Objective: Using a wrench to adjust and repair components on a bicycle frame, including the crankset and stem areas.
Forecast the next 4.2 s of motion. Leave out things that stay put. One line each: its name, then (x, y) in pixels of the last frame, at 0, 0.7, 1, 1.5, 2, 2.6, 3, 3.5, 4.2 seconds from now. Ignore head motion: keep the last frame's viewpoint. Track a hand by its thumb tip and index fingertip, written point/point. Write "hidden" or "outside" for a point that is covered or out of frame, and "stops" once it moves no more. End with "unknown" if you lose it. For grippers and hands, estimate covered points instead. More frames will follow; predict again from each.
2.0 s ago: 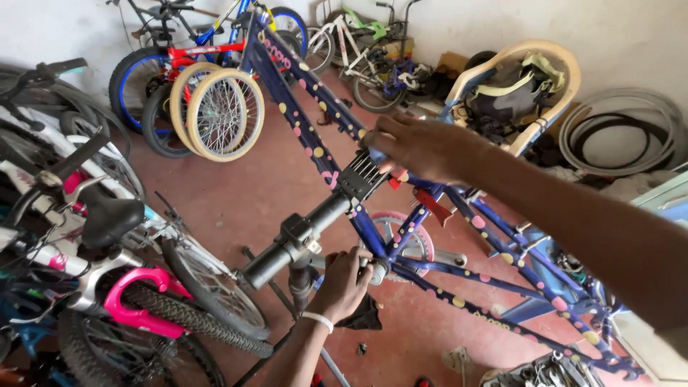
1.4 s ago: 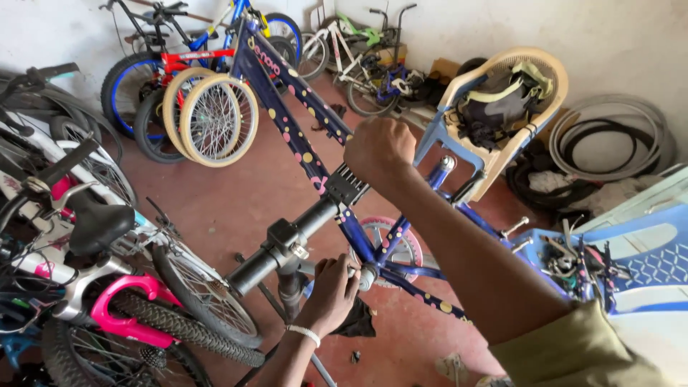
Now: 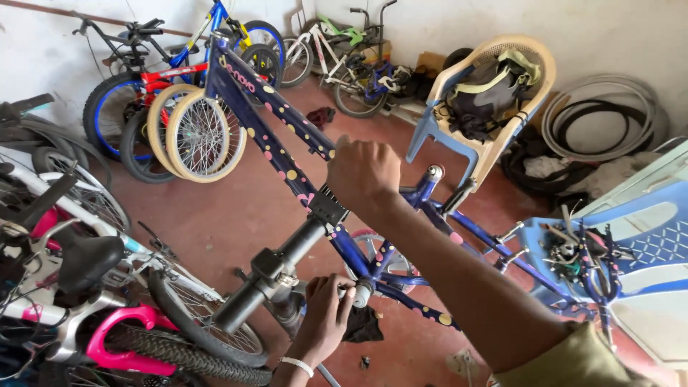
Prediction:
silver crank arm with pink chainring: (353, 291) (354, 294) (354, 295) (354, 294) (353, 299) (350, 298) (320, 297) stops
black-handled screwdriver: hidden hidden hidden hidden hidden hidden (470, 203) (476, 204) (392, 308)
metal three-way socket wrench: hidden hidden hidden hidden hidden hidden (408, 320) (395, 357) (355, 368)
left hand: (354, 293)/(352, 292) (355, 293)/(353, 291) (354, 293)/(352, 292) (358, 299)/(356, 289) (353, 292)/(351, 295) (343, 292)/(352, 297) (422, 251)/(423, 269) (395, 281)/(401, 294) (362, 306)/(375, 311)
right hand: (342, 160)/(354, 162) (347, 162)/(353, 162) (324, 171)/(351, 162) (342, 163)/(356, 164) (339, 174)/(364, 164) (369, 314)/(369, 328) (466, 209)/(494, 205) (489, 182)/(485, 189) (394, 291)/(385, 285)

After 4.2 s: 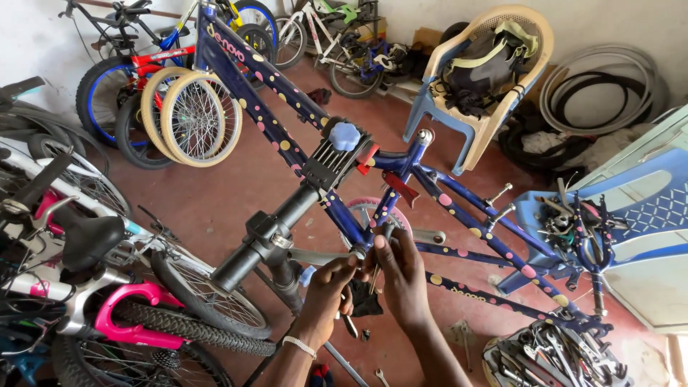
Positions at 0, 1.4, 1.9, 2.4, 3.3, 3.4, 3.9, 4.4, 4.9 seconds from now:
black-handled screwdriver: (380, 258) (298, 242) (282, 227) (278, 205) (267, 207) (262, 203) hidden hidden hidden
left hand: (353, 260)/(365, 267) (253, 245)/(273, 267) (285, 233)/(242, 206) (279, 234)/(240, 206) (277, 224)/(239, 206) (279, 225)/(240, 208) (278, 230)/(233, 205) (287, 301)/(236, 227) (271, 312)/(220, 227)
right hand: (380, 242)/(373, 238) (317, 245)/(301, 254) (295, 228)/(292, 241) (290, 197)/(303, 216) (276, 194)/(292, 205) (276, 199)/(296, 208) (269, 202)/(277, 211) (271, 252)/(272, 284) (248, 265)/(251, 303)

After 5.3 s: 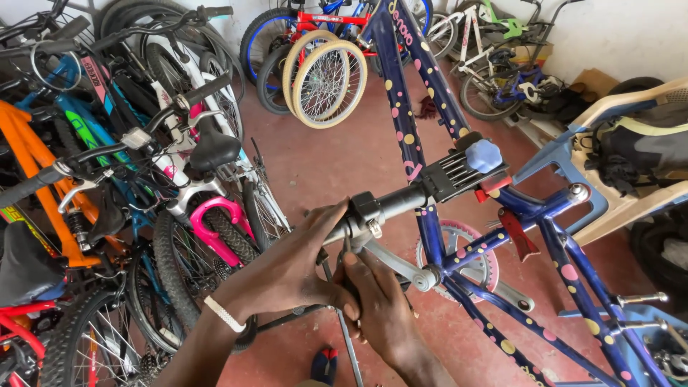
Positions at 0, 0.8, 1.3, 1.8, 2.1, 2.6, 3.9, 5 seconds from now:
silver crank arm with pink chainring: (398, 264) (398, 264) (398, 264) (398, 264) (398, 264) (398, 264) (398, 264) (420, 272)
black-handled screwdriver: hidden hidden hidden hidden (342, 238) (340, 249) (345, 230) (438, 326)
left hand: (348, 319)/(355, 202) (331, 276)/(354, 209) (327, 266)/(350, 210) (335, 243)/(347, 224) (336, 257)/(338, 210) (329, 263)/(345, 207) (336, 257)/(348, 231) (422, 276)/(417, 271)
right hand: (353, 258)/(335, 284) (349, 238)/(328, 266) (347, 227)/(327, 258) (346, 218)/(327, 248) (352, 209)/(324, 239) (351, 224)/(319, 247) (353, 217)/(331, 247) (428, 336)/(435, 324)

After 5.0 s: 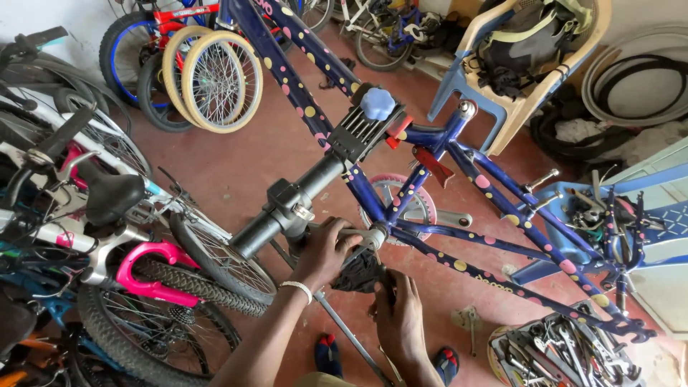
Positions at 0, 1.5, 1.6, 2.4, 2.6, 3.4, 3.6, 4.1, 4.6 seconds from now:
black-handled screwdriver: (384, 276) (375, 260) (376, 261) (368, 260) (377, 265) (374, 269) (380, 277) hidden hidden
metal three-way socket wrench: hidden hidden hidden hidden hidden hidden (355, 273) (370, 288) (388, 237)
left hand: (356, 238)/(350, 235) (363, 243)/(351, 236) (363, 243)/(351, 234) (365, 245)/(353, 237) (364, 243)/(352, 235) (366, 248)/(354, 242) (344, 233)/(345, 234) (321, 225)/(338, 241) (333, 221)/(330, 223)
right hand: (377, 289)/(381, 276) (369, 266)/(366, 268) (370, 268)/(366, 264) (364, 253)/(356, 277) (366, 264)/(370, 279) (361, 271)/(366, 267) (364, 278)/(364, 266) (354, 296)/(356, 293) (373, 242)/(362, 260)

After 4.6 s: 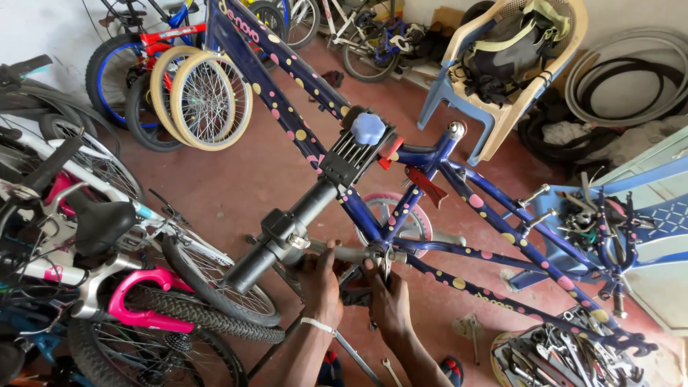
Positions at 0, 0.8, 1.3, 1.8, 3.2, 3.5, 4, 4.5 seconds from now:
silver crank arm with pink chainring: (346, 254) (361, 243) (350, 242) (353, 255) (346, 262) (350, 259) (364, 279) (377, 271)
metal three-way socket wrench: (385, 260) (392, 265) (470, 279) (488, 290) (494, 283) (503, 285) (497, 282) (472, 286)
left hand: (329, 247)/(326, 248) (350, 208)/(350, 227) (336, 207)/(349, 230) (323, 236)/(332, 245) (339, 271)/(339, 265) (338, 271)/(341, 273) (374, 307)/(371, 307) (360, 297)/(363, 311)
right hand: (370, 267)/(360, 285) (371, 265)/(358, 274) (445, 265)/(435, 274) (459, 272)/(449, 296) (462, 274)/(455, 275) (467, 275)/(463, 286) (461, 278)/(460, 289) (451, 286)/(434, 305)

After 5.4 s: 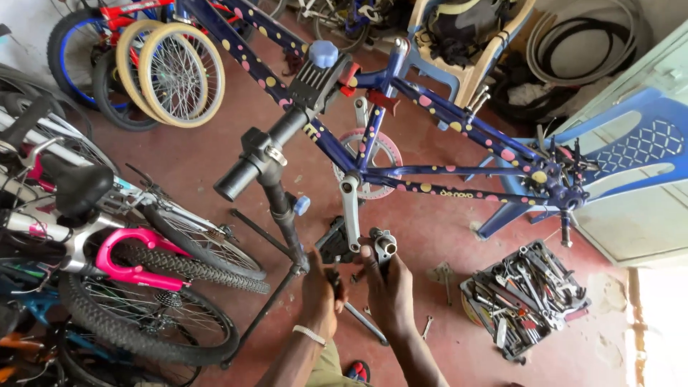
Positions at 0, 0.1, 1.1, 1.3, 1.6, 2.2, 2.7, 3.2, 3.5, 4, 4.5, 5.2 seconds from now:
silver crank arm with pink chainring: (350, 212) (350, 212) (350, 212) (350, 212) (350, 212) (347, 204) (346, 202) (344, 207) (335, 218) (341, 209) (345, 202) (339, 215)
black-handled screwdriver: (333, 282) (327, 279) (303, 182) (305, 178) (313, 182) (306, 174) (306, 174) (304, 173) (304, 172) (304, 170) (305, 173) (303, 177)
metal three-way socket wrench: (383, 245) (382, 247) (328, 174) (335, 184) (341, 185) (316, 182) (319, 185) (324, 186) (325, 184) (325, 182) (330, 186) (333, 191)
left hand: (305, 249)/(332, 277) (292, 252)/(329, 275) (319, 195)/(326, 197) (321, 186)/(325, 194) (326, 187)/(318, 205) (312, 186)/(308, 200) (311, 183)/(299, 204) (310, 186)/(301, 205) (318, 187)/(313, 205) (325, 186)/(320, 205) (319, 183)/(307, 203) (318, 190)/(323, 198)
right hand: (364, 252)/(360, 245) (365, 253)/(359, 249) (326, 186)/(317, 196) (331, 192)/(321, 196) (337, 193)/(327, 197) (316, 186)/(305, 191) (318, 190)/(309, 198) (317, 195)/(312, 194) (330, 192)/(330, 194) (337, 186)/(340, 189) (324, 192)/(308, 203) (332, 201)/(330, 203)

